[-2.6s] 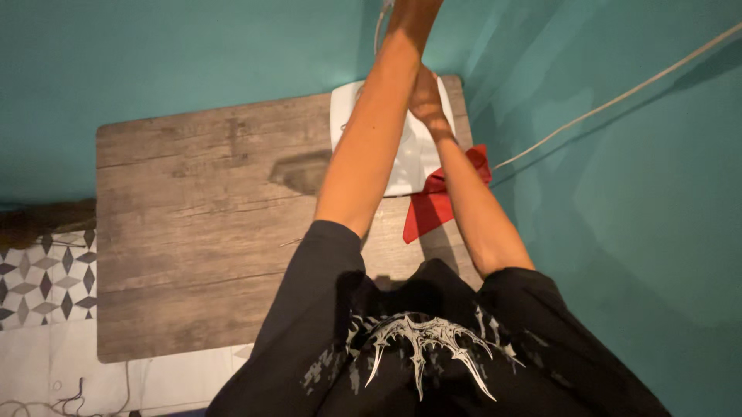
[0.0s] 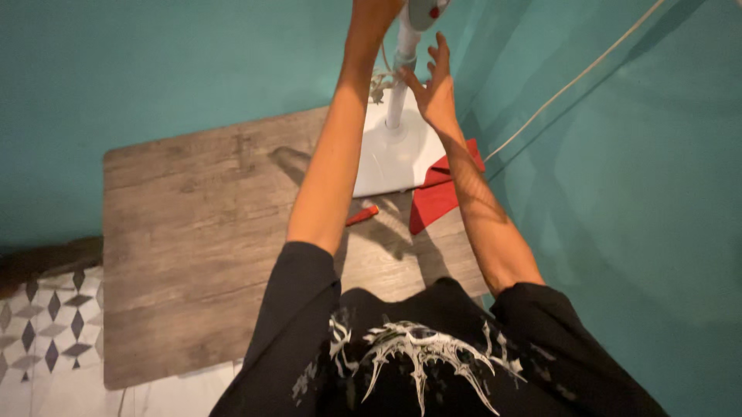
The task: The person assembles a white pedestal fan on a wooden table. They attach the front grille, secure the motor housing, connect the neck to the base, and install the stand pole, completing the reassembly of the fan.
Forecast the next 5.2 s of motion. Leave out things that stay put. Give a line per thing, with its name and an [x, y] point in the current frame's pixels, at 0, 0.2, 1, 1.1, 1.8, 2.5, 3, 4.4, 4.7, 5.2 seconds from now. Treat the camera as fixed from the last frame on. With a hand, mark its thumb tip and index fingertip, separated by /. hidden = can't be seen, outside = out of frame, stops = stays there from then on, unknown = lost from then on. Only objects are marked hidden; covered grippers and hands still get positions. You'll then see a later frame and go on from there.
white stand pole with mint collar: [398, 95] [398, 95] [398, 95] [398, 95] [398, 95] [398, 95] [398, 95] [373, 47] [362, 60] [372, 104]
right hand: [402, 72]/[442, 33] [402, 83]/[443, 48] [402, 218]/[407, 200] [398, 242]/[399, 231] [377, 259]/[380, 239] [400, 93]/[421, 59] [387, 17]/outside outside outside [334, 48]/[334, 29]

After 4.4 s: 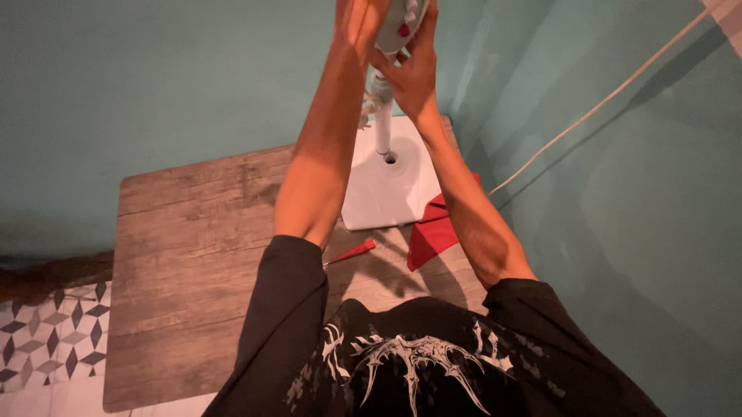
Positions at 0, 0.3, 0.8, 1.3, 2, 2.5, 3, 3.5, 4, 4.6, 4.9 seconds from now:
white fan head with grille and control column: [398, 14] [377, 18] [314, 64] [232, 145] [166, 260] [182, 278] [189, 259] [193, 273] [186, 280] stops
white stand pole with mint collar: [383, 114] [372, 121] [380, 163] [384, 197] [428, 240] [432, 250] [426, 250] [434, 236] [428, 245] [425, 252] [425, 253]
right hand: [369, 52]/outside [352, 86]/[366, 54] [342, 134]/[342, 115] [344, 201]/[347, 191] [371, 255]/[369, 244] [374, 266]/[370, 252] [368, 259]/[366, 248] [365, 252]/[360, 242] [364, 258]/[359, 248] [359, 264]/[357, 252] [361, 265]/[358, 253]

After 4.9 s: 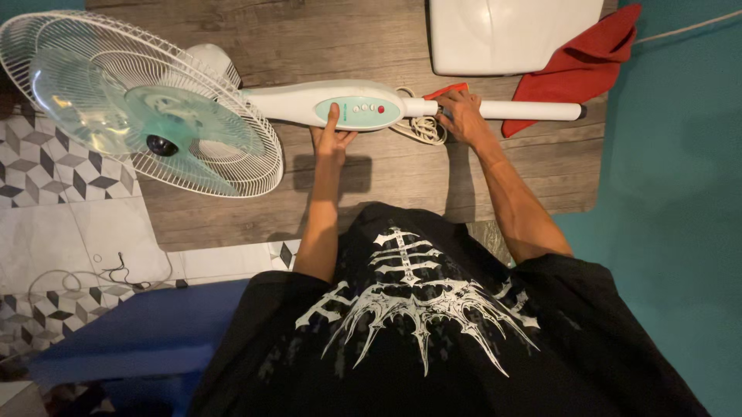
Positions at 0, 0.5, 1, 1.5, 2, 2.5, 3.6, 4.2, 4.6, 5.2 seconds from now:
white fan head with grille and control column: [220, 111] [215, 116] [210, 115] [212, 112] [207, 115] [219, 108] [191, 41] stops
white stand pole with mint collar: [508, 110] [502, 136] [499, 147] [508, 151] [491, 152] [451, 166] [419, 141] [462, 120] [511, 116] [526, 122]
left hand: [334, 106]/[319, 103] [329, 117]/[316, 114] [328, 117]/[306, 122] [322, 111]/[302, 115] [321, 118]/[296, 128] [319, 128]/[278, 131] [323, 124]/[283, 108] [461, 141]/[448, 118] [500, 142]/[491, 120] [519, 158]/[511, 153]
right hand: [437, 118]/[435, 101] [430, 138]/[433, 124] [427, 146]/[429, 128] [451, 144]/[440, 121] [434, 138]/[430, 122] [383, 165]/[386, 145] [392, 94]/[396, 101] [468, 85]/[488, 80] [530, 77]/[545, 73] [564, 100]/[558, 65]

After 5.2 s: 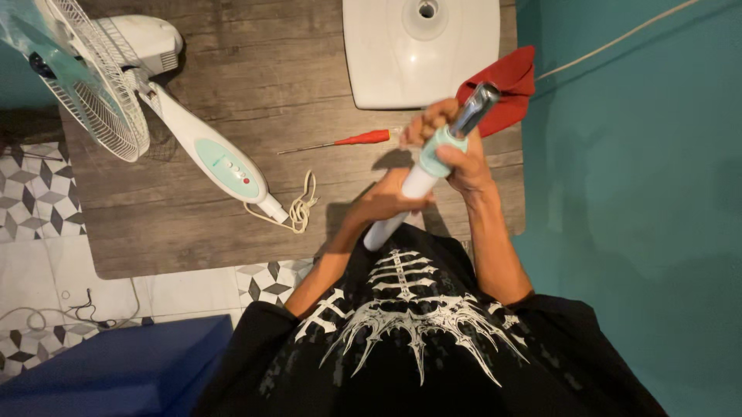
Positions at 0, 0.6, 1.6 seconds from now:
white stand pole with mint collar: [427, 171] [423, 188] [400, 156]
left hand: [434, 203]/[429, 197] [416, 219]/[417, 200] [413, 181]/[411, 165]
right hand: [440, 154]/[436, 124] [426, 193]/[430, 162] [419, 169]/[412, 108]

